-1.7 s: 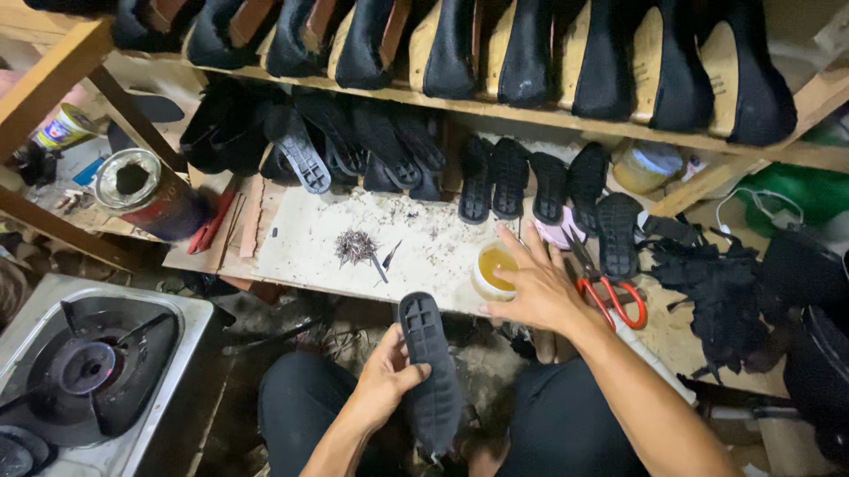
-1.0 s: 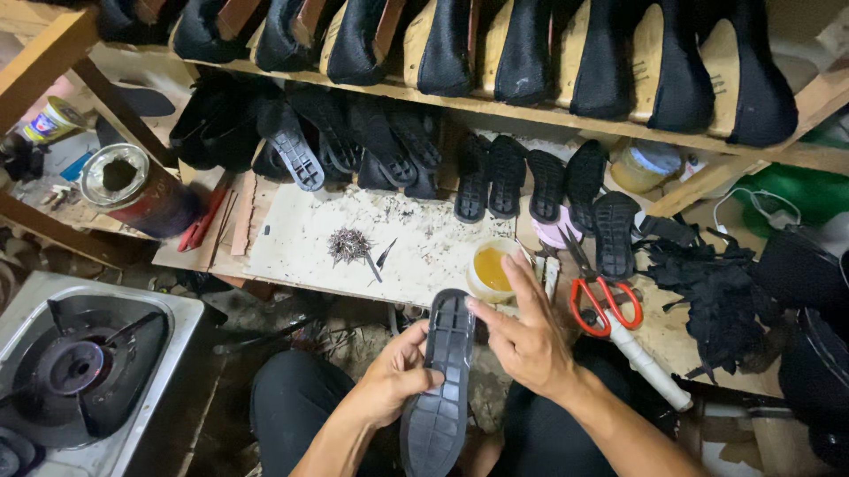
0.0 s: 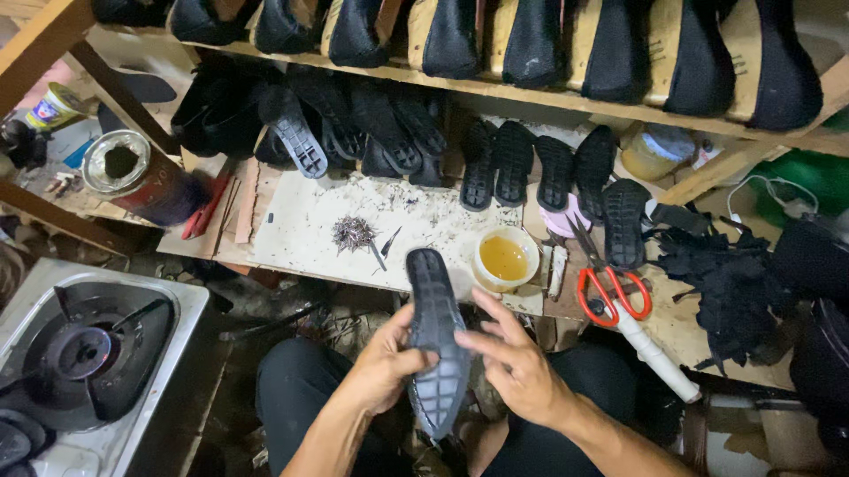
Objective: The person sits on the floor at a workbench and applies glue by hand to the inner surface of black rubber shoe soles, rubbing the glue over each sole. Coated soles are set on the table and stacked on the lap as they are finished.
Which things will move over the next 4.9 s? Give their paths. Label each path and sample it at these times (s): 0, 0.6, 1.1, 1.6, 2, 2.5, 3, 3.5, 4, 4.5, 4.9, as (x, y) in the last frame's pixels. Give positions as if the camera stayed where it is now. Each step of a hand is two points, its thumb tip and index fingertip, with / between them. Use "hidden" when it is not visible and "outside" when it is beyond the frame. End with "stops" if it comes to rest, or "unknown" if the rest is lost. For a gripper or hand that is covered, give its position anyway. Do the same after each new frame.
black rubber shoe sole: (435, 342) (439, 320) (419, 296) (408, 353) (398, 381) (419, 373) (424, 376) (424, 346) (430, 352) (405, 333) (397, 327)
left hand: (432, 362)/(441, 305) (436, 351)/(441, 293) (432, 326)/(418, 276) (368, 326)/(419, 310) (338, 351)/(412, 318) (345, 348)/(438, 313) (350, 344)/(440, 315) (342, 333)/(425, 298) (340, 336)/(438, 303) (315, 334)/(398, 285) (358, 370)/(377, 288)
right hand: (489, 360)/(456, 339) (498, 345)/(471, 334) (486, 365)/(455, 362) (490, 341)/(473, 291) (489, 297)/(500, 263) (488, 347)/(472, 310) (444, 403)/(429, 365) (440, 421)/(426, 381) (438, 374)/(438, 326) (429, 423)/(421, 387) (426, 421)/(438, 349)

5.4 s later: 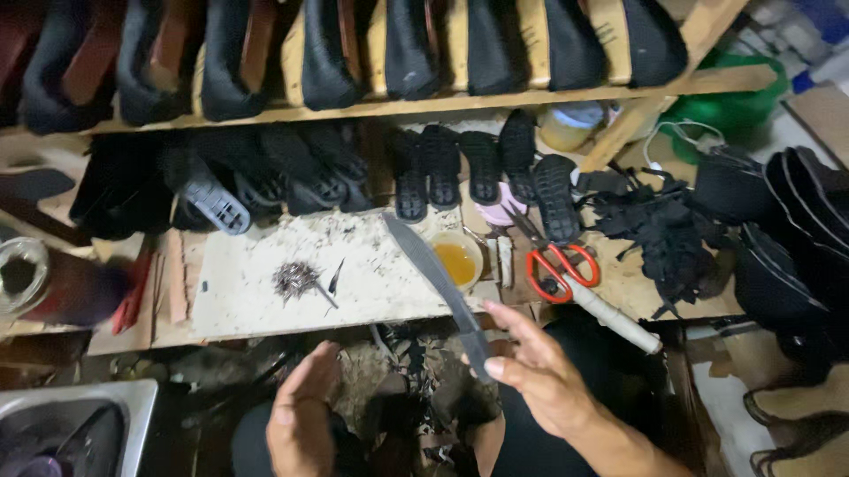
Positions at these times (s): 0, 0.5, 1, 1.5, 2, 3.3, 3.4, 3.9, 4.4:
black rubber shoe sole: (442, 289) (551, 211) (517, 162) (515, 161) (443, 159) (420, 180) stops
left hand: (280, 403)/(310, 354) (290, 372)/(295, 347) (293, 372)/(302, 366) (315, 367)/(313, 386) (324, 383)/(320, 386) (524, 416)/(526, 403) (581, 437)/(582, 414) (597, 419)/(598, 403) (582, 415)/(575, 401)
right hand: (494, 365)/(485, 306) (556, 274)/(571, 228) (516, 174)/(531, 148) (496, 170)/(515, 142) (425, 184)/(448, 141) outside outside (671, 436)/(696, 406) (662, 409)/(689, 380)

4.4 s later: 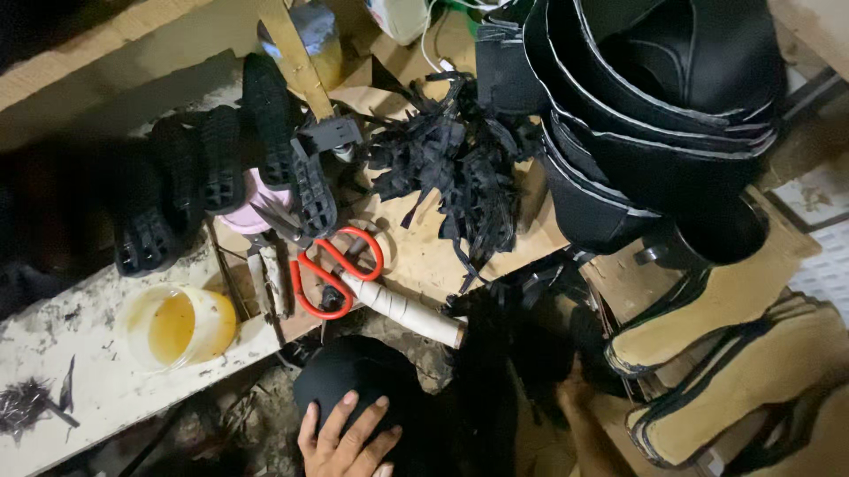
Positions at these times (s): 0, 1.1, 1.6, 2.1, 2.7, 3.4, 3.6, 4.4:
bundle of black rubber soles: (544, 351) (514, 443) (395, 464) (338, 469) outside outside outside (296, 464)
left hand: (394, 456)/(394, 433) outside outside outside outside outside outside outside
right hand: (555, 357)/(579, 312) outside/(504, 447) outside/(328, 460) outside outside outside outside outside

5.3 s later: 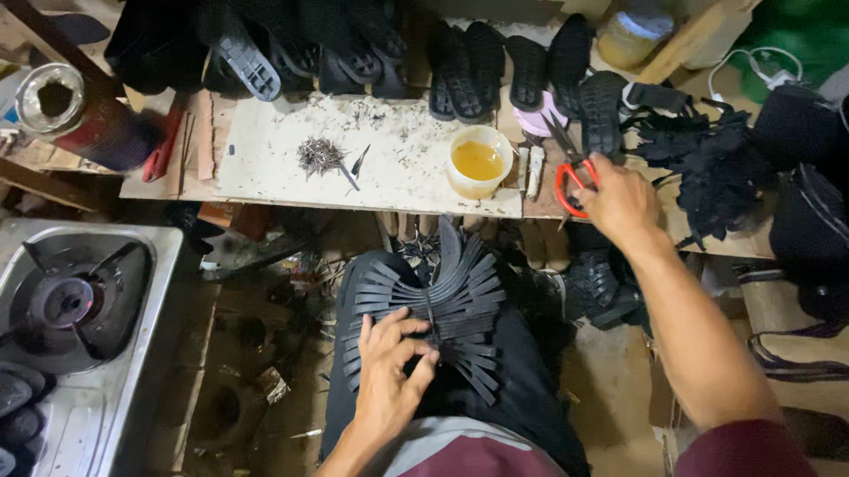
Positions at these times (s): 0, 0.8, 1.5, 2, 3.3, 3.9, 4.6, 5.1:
red-handled scissors: (574, 163) (527, 375) (496, 371) (498, 375) (521, 368) (654, 201) (641, 192) (641, 192)
left hand: (431, 362)/(431, 356) (421, 389)/(421, 374) (419, 395)/(421, 378) (405, 350)/(402, 314) (389, 337)/(405, 278) (406, 335)/(411, 281) (432, 334)/(429, 271) (423, 321)/(427, 266)
right hand: (578, 195)/(595, 155) (539, 419)/(520, 333) (517, 412)/(479, 333) (509, 412)/(477, 344) (514, 382)/(491, 318) (649, 217)/(688, 172) (495, 291)/(497, 260) (449, 367)/(445, 329)

